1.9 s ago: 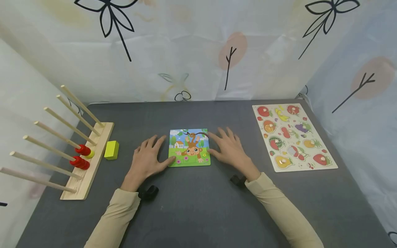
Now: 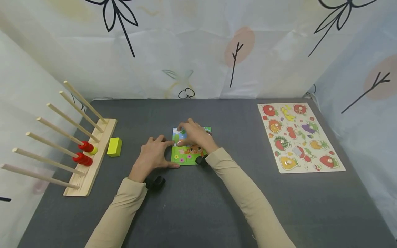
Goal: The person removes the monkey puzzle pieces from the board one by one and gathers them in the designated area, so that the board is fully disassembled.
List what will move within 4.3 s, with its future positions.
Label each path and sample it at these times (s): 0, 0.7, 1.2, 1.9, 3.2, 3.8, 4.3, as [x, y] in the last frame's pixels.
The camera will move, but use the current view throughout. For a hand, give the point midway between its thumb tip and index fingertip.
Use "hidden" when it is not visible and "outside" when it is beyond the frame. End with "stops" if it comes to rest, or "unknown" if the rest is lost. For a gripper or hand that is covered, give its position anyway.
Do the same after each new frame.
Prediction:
sky and leaves corner puzzle piece: [181, 134] [182, 134] [181, 134] [183, 134] [220, 126] [217, 126] hidden
right hand: [176, 138] [176, 138] [176, 137] [178, 136] [219, 125] [216, 126] [200, 127]

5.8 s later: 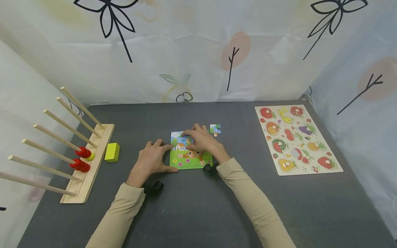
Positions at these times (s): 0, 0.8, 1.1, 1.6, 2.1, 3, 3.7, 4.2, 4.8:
monkey tail puzzle piece: [189, 138] [188, 138] [188, 138] [189, 139] [190, 138] [224, 128] [229, 129] stops
right hand: [182, 141] [183, 139] [185, 138] [186, 138] [186, 137] [225, 127] [229, 127] [214, 129] [199, 139]

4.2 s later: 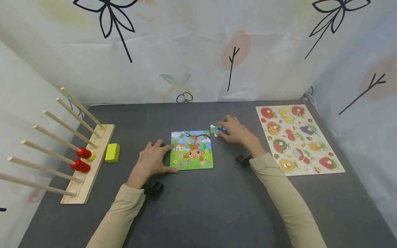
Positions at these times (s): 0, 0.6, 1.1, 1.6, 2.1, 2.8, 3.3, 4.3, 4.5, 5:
sky and branch corner puzzle piece: [203, 137] [203, 137] [201, 138] [201, 139] [201, 139] [201, 139] [202, 136] [249, 128] stops
right hand: [215, 130] [200, 139] [197, 144] [197, 144] [196, 139] [197, 140] [199, 136] [247, 125] [248, 124] [242, 126]

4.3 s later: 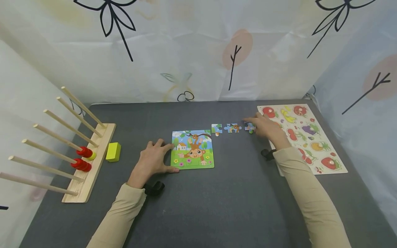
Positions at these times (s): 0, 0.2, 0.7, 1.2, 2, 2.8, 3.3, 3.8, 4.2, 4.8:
little house puzzle piece: [181, 147] [181, 147] [181, 147] [181, 147] [181, 147] [180, 148] [180, 148] [181, 147] [184, 144] [202, 144]
right hand: [249, 124] [249, 124] [243, 125] [222, 131] [184, 146] [176, 152] [176, 151] [177, 152] [179, 149] [200, 145]

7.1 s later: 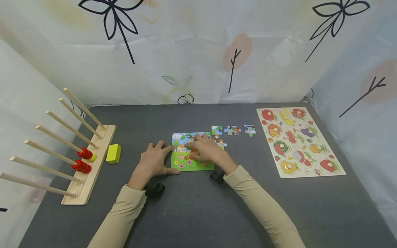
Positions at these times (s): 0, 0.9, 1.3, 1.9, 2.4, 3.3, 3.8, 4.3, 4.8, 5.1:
monkey body puzzle piece: [192, 150] [193, 150] [193, 149] [196, 149] [223, 144] [233, 144] stops
right hand: [185, 152] [187, 152] [190, 149] [192, 146] [217, 141] [228, 144] [224, 143] [207, 148] [197, 153] [196, 152]

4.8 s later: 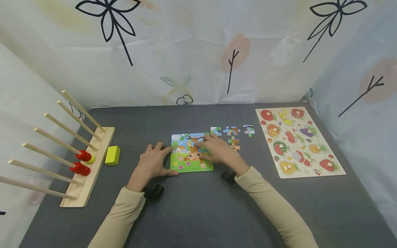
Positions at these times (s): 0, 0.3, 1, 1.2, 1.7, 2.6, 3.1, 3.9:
monkey ear and bush puzzle piece: [203, 150] [202, 150] [202, 149] [202, 149] [202, 149] [243, 144] [250, 144] [254, 143]
right hand: [196, 154] [195, 153] [197, 153] [198, 153] [200, 151] [241, 143] [249, 144] [216, 147]

